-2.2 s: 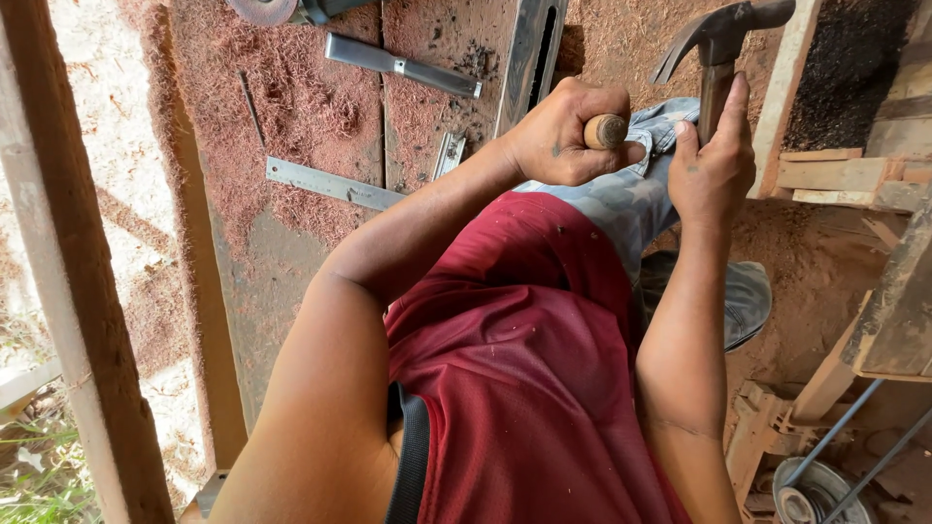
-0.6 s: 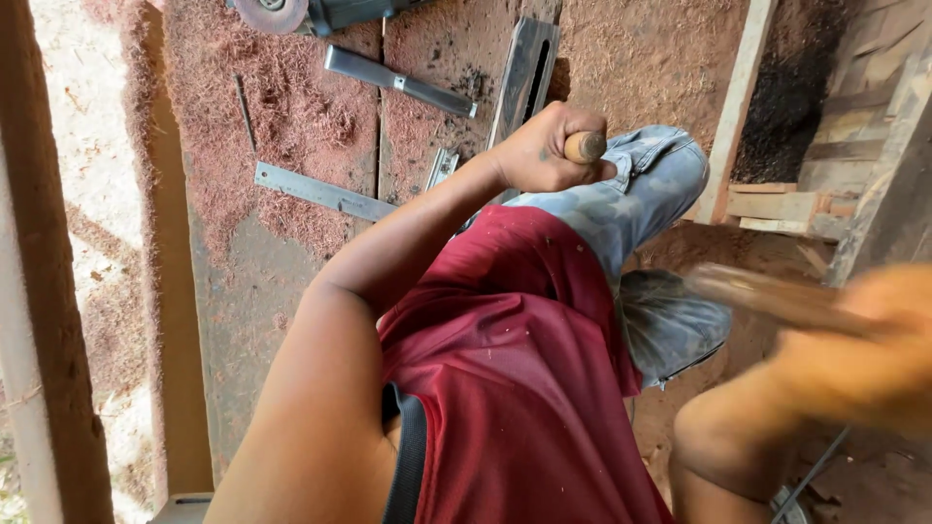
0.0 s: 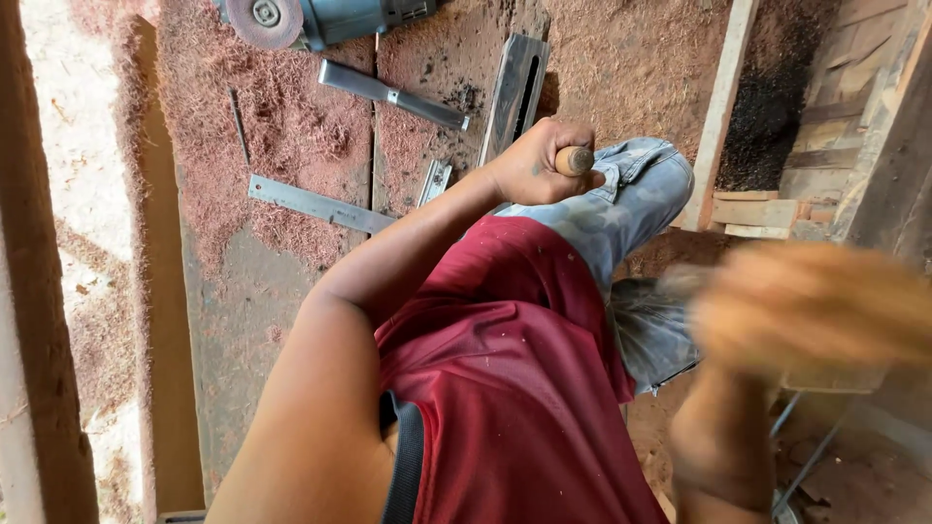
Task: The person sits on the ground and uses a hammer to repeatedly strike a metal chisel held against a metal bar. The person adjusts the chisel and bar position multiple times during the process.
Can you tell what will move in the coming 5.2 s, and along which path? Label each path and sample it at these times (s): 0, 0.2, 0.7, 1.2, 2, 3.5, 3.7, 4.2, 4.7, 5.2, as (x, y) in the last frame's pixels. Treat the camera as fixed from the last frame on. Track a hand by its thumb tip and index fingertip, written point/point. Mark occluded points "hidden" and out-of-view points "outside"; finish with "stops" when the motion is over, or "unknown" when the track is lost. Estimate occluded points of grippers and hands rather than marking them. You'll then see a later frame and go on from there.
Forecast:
claw hammer: (815, 298) (624, 177) (630, 175) (660, 139) (668, 140) (672, 142) (672, 140) (674, 141) (675, 145) (680, 148)
wooden-handled chisel: (569, 162) (562, 158) (551, 167) outside (586, 134) (563, 119) (551, 116) (593, 152) (588, 147) (540, 118)
left hand: (605, 181)/(575, 174) (589, 195)/(582, 171) (568, 184)/(567, 173) outside/(584, 4) (621, 155)/(599, 145) (599, 144)/(572, 136) (585, 139)/(559, 133) (620, 175)/(602, 164) (618, 171)/(598, 156) (575, 140)/(554, 134)
right hand: (729, 291)/(765, 282) (602, 225)/(634, 177) (624, 205)/(645, 152) (638, 163)/(675, 109) (643, 160)/(678, 108) (646, 164)/(683, 109) (647, 162)/(685, 109) (650, 164)/(687, 111) stops

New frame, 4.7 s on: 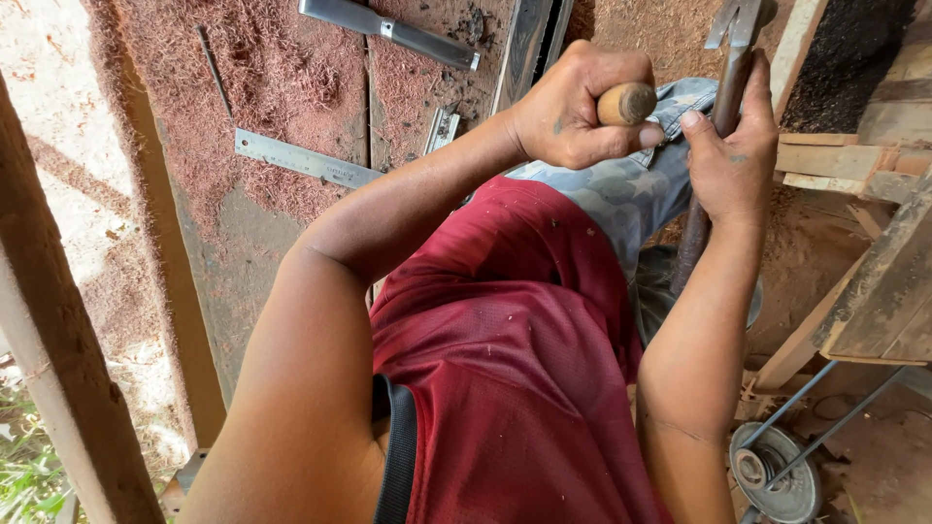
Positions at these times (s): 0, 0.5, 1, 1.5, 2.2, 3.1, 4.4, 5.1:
claw hammer: (730, 95) (735, 99) (738, 101) (804, 259) (713, 223) (669, 166) (741, 165) (737, 147)
wooden-handled chisel: (619, 106) (561, 67) (602, 118) (601, 127) (592, 136) hidden (618, 170) (619, 170)
left hand: (655, 140)/(631, 119) (604, 98)/(578, 88) (642, 149)/(612, 128) (637, 156)/(607, 137) (623, 168)/(584, 154) outside/(658, 5) (709, 219)/(702, 184) (704, 221)/(697, 184)
right hand: (696, 119)/(755, 50) (698, 124)/(759, 54) (697, 127)/(772, 64) (769, 267)/(808, 278) (696, 237)/(699, 258) (633, 187)/(690, 139) (661, 241)/(680, 226) (676, 200)/(676, 183)

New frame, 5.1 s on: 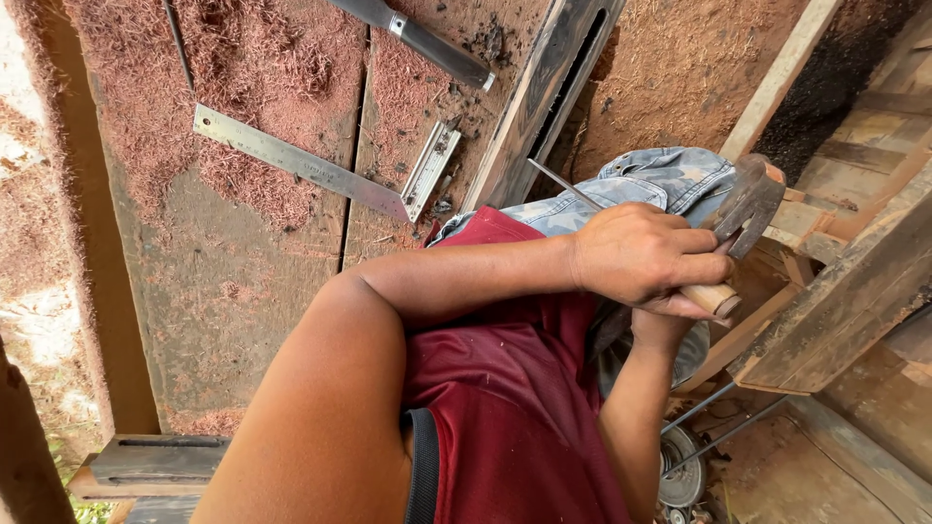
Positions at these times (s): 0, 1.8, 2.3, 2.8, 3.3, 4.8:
claw hammer: (743, 218) (695, 341) (628, 293) (625, 282) (634, 262) (706, 175)
wooden-handled chisel: (636, 236) (614, 254) (588, 238) (585, 219) hidden outside
left hand: (711, 311)/(710, 269) (673, 292)/(668, 270) (642, 270)/(628, 246) (584, 244)/(608, 238) (581, 251)/(596, 237) outside
right hand: (675, 257)/(676, 237) (655, 358)/(714, 336) (620, 327)/(660, 297) (614, 315)/(657, 285) (610, 294)/(658, 258) (660, 199)/(736, 168)

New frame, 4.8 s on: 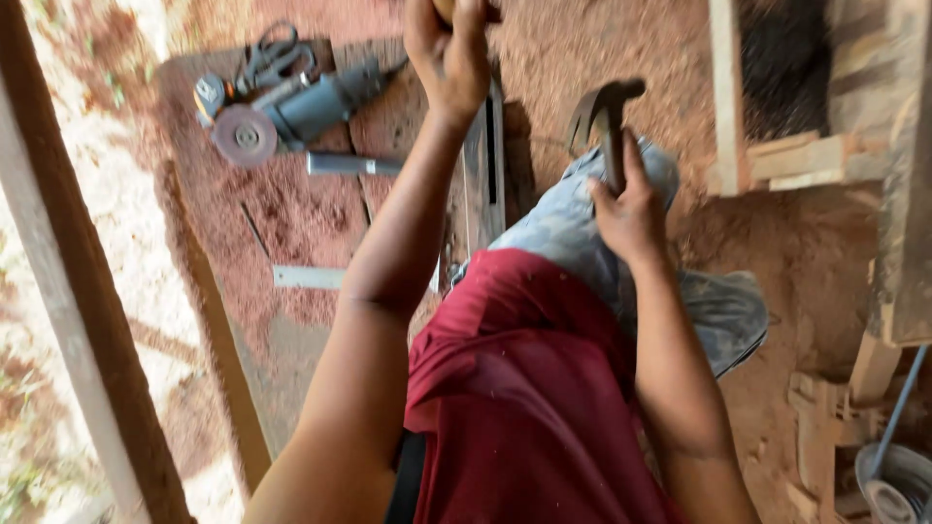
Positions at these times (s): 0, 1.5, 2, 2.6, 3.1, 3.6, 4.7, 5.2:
claw hammer: (612, 146) (521, 182) (549, 224) (552, 225) (554, 215) (614, 143) (598, 152) (599, 149)
wooden-handled chisel: (454, 17) hidden hidden hidden hidden (517, 211) (518, 200) (489, 217)
left hand: outside/(473, 5) (508, 179)/(500, 170) (553, 202)/(536, 207) (533, 233)/(524, 212) (526, 231)/(520, 209) (551, 221)/(529, 220) (551, 212)/(531, 206) (518, 178)/(508, 196)
right hand: (590, 181)/(629, 129) (560, 196)/(530, 154) (587, 251)/(556, 215) (574, 250)/(571, 212) (571, 246)/(569, 196) (594, 173)/(618, 121) (590, 186)/(612, 135) (591, 179)/(616, 129)

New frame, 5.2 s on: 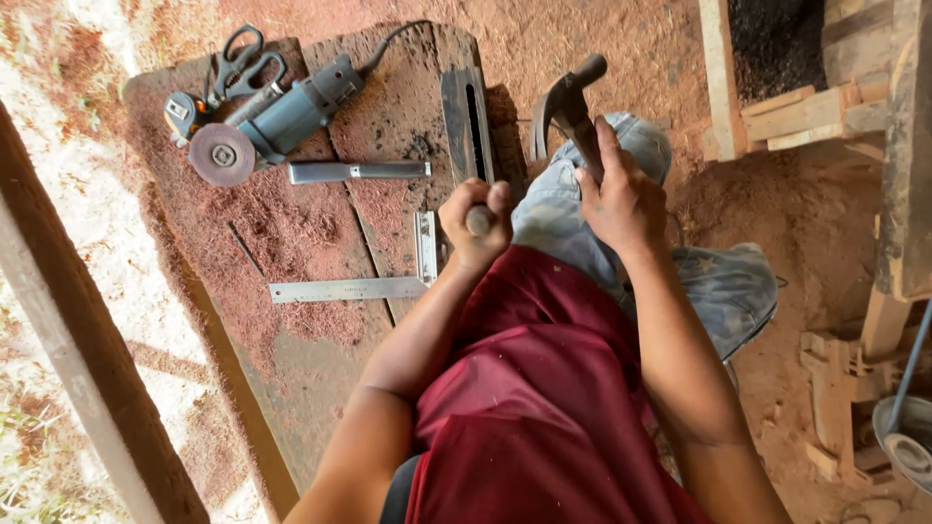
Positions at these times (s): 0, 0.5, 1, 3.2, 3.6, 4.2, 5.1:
claw hammer: (584, 138) (583, 130) (585, 132) (593, 147) (589, 146) (600, 149) (604, 147)
wooden-handled chisel: (479, 220) (345, 50) (447, 9) hidden hidden (453, 121) (491, 104)
left hand: (503, 177)/(496, 196) (369, 23)/(350, 18) outside unknown
right hand: (580, 170)/(599, 116) (577, 168)/(601, 117) (579, 168)/(605, 117) (579, 174)/(605, 127) (580, 173)/(604, 124) (583, 174)/(610, 130) (583, 171)/(613, 126)

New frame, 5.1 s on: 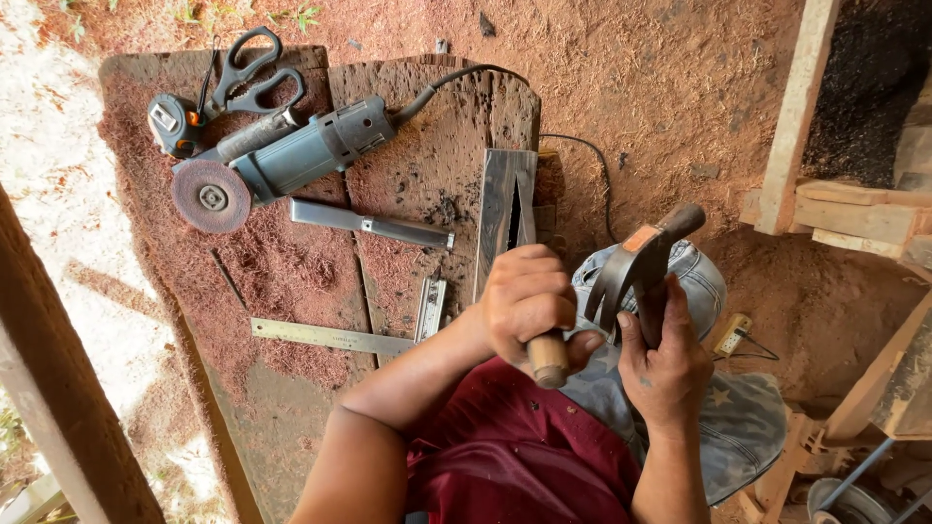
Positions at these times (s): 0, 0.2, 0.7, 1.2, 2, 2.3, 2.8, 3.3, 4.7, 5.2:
claw hammer: (650, 295) (648, 295) (650, 295) (652, 292) (653, 285) (659, 288) (594, 343) hidden hidden outside
wooden-handled chisel: (536, 298) (500, 294) (431, 233) (453, 257) (538, 280) (540, 273) (549, 237) (557, 203) (549, 193) (541, 175)
left hand: (597, 335)/(566, 328) (548, 347)/(526, 335) (446, 272)/(425, 266) (484, 296)/(463, 292) (599, 320)/(572, 315) (598, 302)/(576, 297) (591, 292)/(572, 222) (617, 211)/(569, 219) (597, 199)/(555, 209) (593, 179)/(561, 181)
right hand: (617, 312)/(667, 277) (626, 312)/(672, 278) (629, 313)/(674, 275) (635, 315)/(675, 274) (637, 317)/(675, 272) (640, 316)/(689, 274) (595, 377)/(615, 331) unknown

